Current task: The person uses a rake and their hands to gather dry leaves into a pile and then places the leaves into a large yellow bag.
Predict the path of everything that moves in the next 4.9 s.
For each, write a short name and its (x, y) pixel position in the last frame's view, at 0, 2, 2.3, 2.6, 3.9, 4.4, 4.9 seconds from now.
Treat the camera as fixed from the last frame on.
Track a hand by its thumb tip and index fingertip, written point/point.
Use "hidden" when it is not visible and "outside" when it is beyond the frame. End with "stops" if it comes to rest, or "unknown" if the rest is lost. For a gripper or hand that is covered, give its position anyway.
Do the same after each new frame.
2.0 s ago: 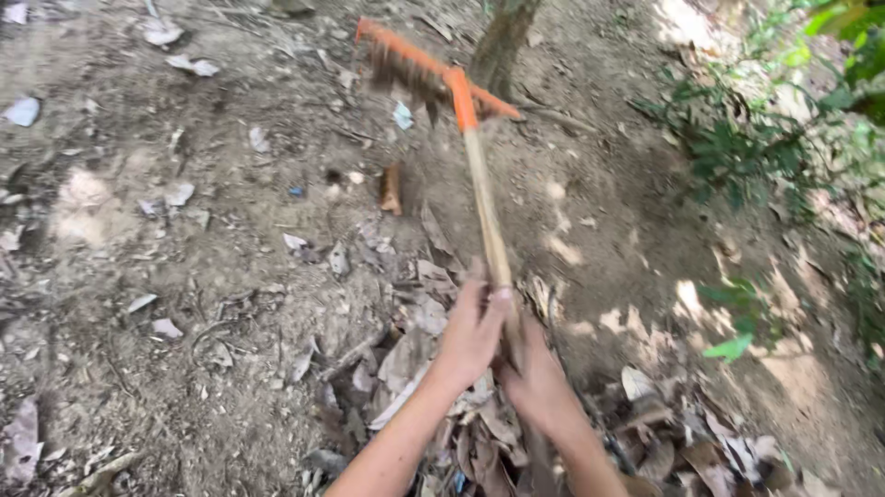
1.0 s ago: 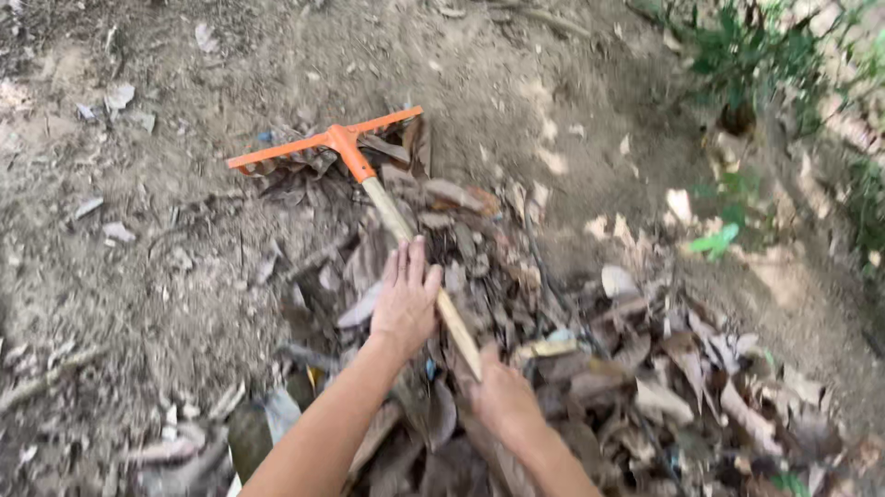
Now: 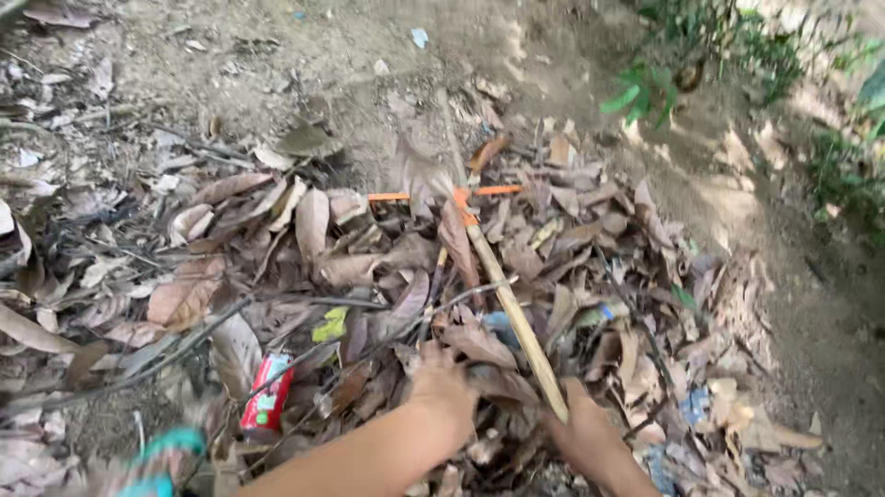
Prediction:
orange rake with wooden handle: (487, 260) (299, 244) (144, 101) (208, 201) (148, 150) (148, 155) (182, 128)
pile of dry leaves: (456, 318) (229, 351) stops
left hand: (462, 418)/(467, 383) (387, 312)/(380, 306) (192, 267)/(166, 239) (189, 297)/(161, 278) (170, 281)/(167, 281) (128, 345)/(123, 341) (191, 338)/(194, 331)

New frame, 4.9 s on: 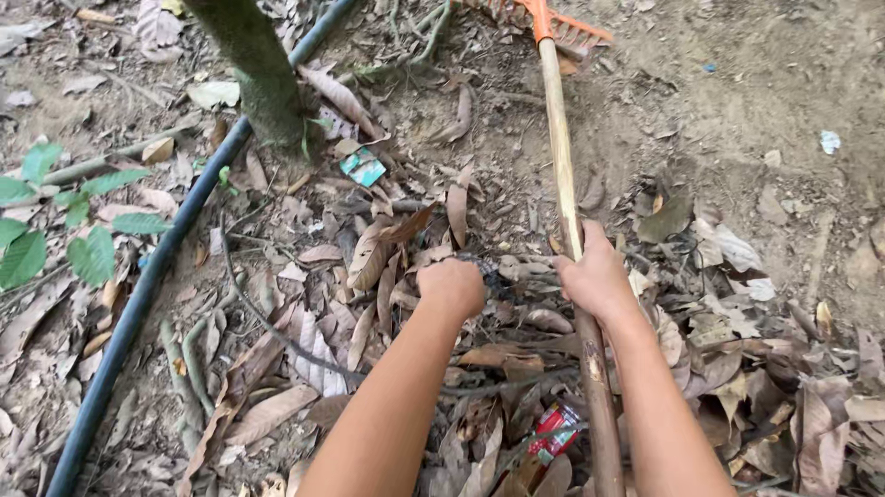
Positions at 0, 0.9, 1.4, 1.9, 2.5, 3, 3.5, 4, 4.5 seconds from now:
orange rake with wooden handle: (560, 138) (549, 199) (529, 247) (454, 186) (543, 306) (451, 234) (412, 238) (542, 323) (685, 241)
pile of dry leaves: (539, 380) (539, 380) (539, 380) (539, 380) (532, 372) (495, 379) (495, 379) (589, 390) (635, 404)
thin dark curved branch: (332, 367) (332, 367) (332, 367) (332, 367) (332, 367) (332, 367) (364, 379) (397, 391) (656, 312)
left hand: (466, 293)/(464, 288) (514, 296)/(509, 290) (490, 320)/(487, 304) (396, 273)/(380, 259) (353, 304)/(327, 277) (277, 290)/(218, 265) (312, 315)/(300, 286) (424, 345)/(393, 305) (523, 333)/(512, 327)
right hand: (560, 262)/(570, 238) (580, 347)/(602, 346) (533, 363)/(541, 368) (468, 271)/(481, 293) (631, 424)/(644, 417) (525, 351)/(538, 338) (505, 365)/(524, 345) (650, 481)/(674, 457) (704, 333)/(719, 331)

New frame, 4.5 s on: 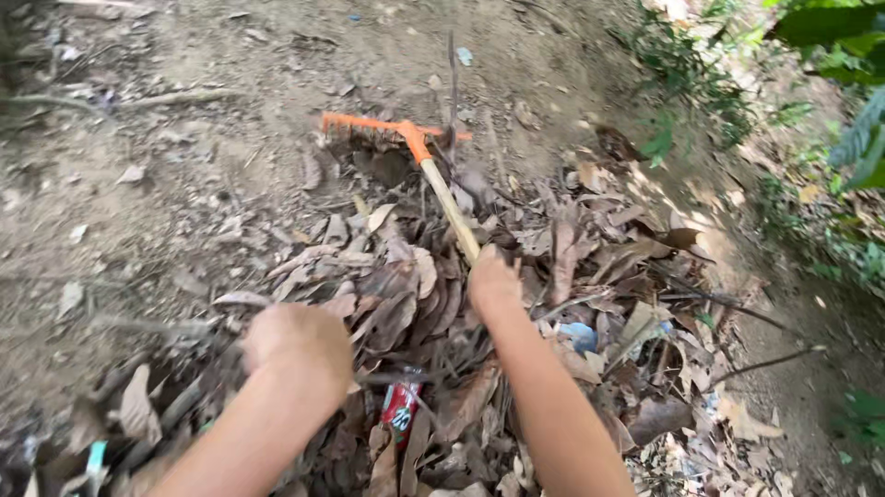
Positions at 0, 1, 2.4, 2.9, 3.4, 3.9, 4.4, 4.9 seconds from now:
orange rake with wooden handle: (442, 191) (448, 256) (594, 255) (612, 327) (625, 355) (742, 228) (676, 270) (641, 388)
pile of dry leaves: (456, 345) (456, 345) (472, 309) (505, 333) (505, 350) (509, 314) (494, 297) (506, 342)
left hand: (327, 354)/(316, 351) (482, 364)/(500, 290) (458, 356)/(437, 322) (575, 313)/(558, 225) (560, 337)/(554, 256) (530, 330)/(522, 302) (516, 319)/(514, 285) (524, 310)/(504, 272)
right hand: (482, 263)/(491, 256) (531, 441)/(548, 407) (619, 322)/(626, 319) (654, 475)/(652, 451) outside (727, 296)/(734, 300) (680, 334)/(692, 330) (649, 486)/(653, 490)

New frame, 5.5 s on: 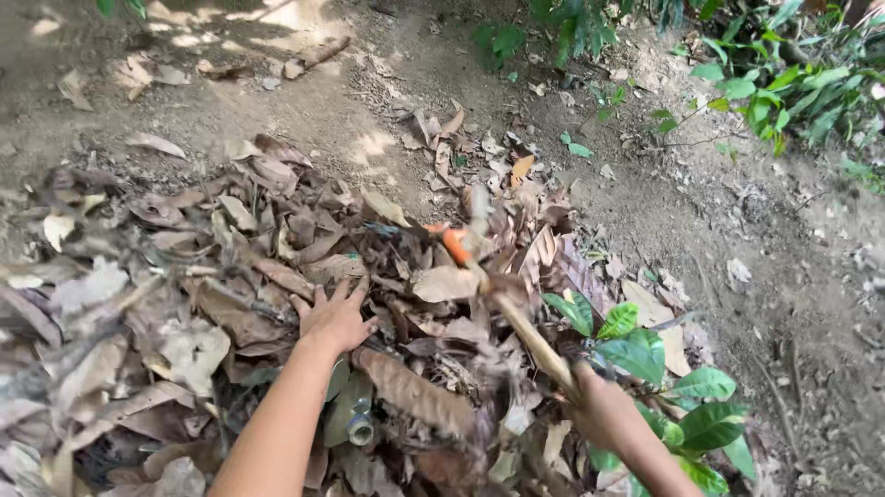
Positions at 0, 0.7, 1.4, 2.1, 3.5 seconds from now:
orange rake with wooden handle: (505, 304) (485, 133) (521, 271) (589, 188) (345, 147)
pile of dry leaves: (332, 338) (329, 276) (376, 293) (426, 296) (234, 367)
left hand: (382, 318)/(363, 275) (352, 340)/(318, 284) (350, 294)/(324, 260) (405, 289)/(371, 265) (425, 202)/(404, 197)
right hand: (566, 407)/(580, 383) (513, 181)/(520, 176) (601, 357)/(601, 343) (602, 250)/(617, 239) (489, 295)/(492, 262)

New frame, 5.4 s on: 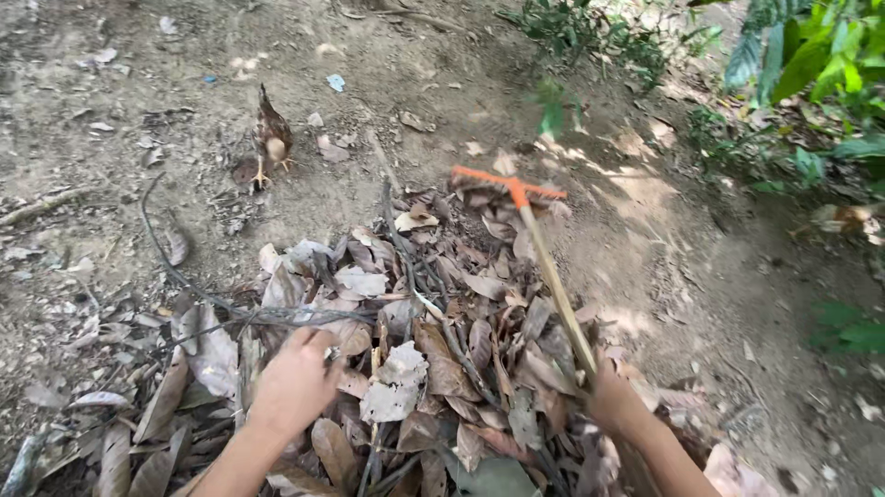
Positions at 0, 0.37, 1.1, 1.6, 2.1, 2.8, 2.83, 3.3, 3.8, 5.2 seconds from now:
orange rake with wooden handle: (543, 260) (551, 278) (490, 253) (440, 166) (427, 300) (408, 330) (418, 345) (342, 366) (249, 436) outside
pile of dry leaves: (415, 373) (415, 373) (415, 373) (415, 373) (415, 373) (442, 419) (441, 432) hidden hidden hidden
left hand: (342, 360)/(335, 345) (389, 372)/(390, 346) (341, 351)/(332, 329) (373, 349)/(365, 324) (380, 356)/(405, 299) (480, 432)/(478, 398) (491, 453)/(492, 421) (407, 493)/(396, 471) outside outside
right hand: (590, 385)/(601, 381) (648, 489)/(660, 469) (575, 399)/(589, 364) (512, 309)/(533, 293) (595, 466)/(570, 427) (509, 457)/(510, 419) (519, 471)/(524, 434) (462, 481)/(473, 440) outside/(352, 464) outside

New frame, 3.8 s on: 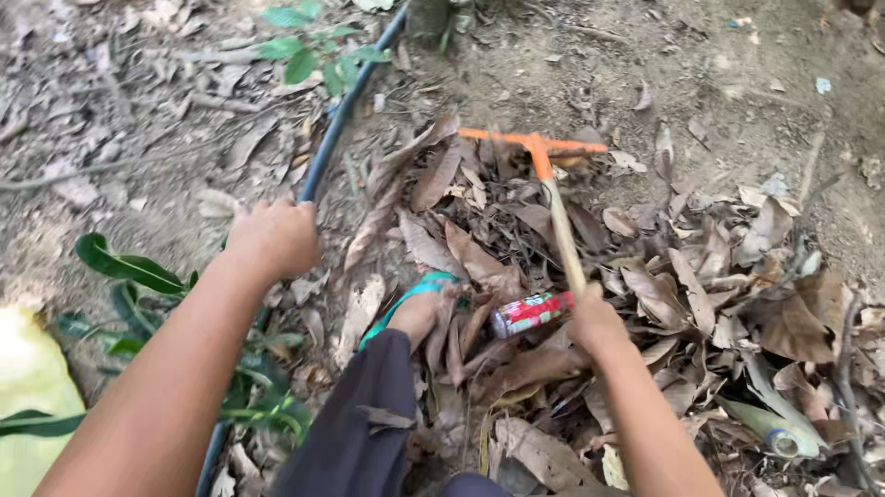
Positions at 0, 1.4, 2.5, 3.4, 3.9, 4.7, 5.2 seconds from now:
orange rake with wooden handle: (561, 228) (430, 196) (223, 71) (142, 54) (273, 169) (243, 81) (325, 170)
left hand: (310, 233)/(305, 218) (213, 337)/(222, 294) (264, 302)/(270, 286) (249, 349)/(250, 300) (257, 302)/(261, 290) (281, 334)/(288, 282) (287, 322)/(286, 277)
right hand: (580, 313)/(592, 300) (511, 348)/(527, 327) (302, 168)/(322, 143) (254, 179)/(261, 169) (375, 259)/(375, 244) (266, 125)/(276, 100) (415, 276)/(413, 241)

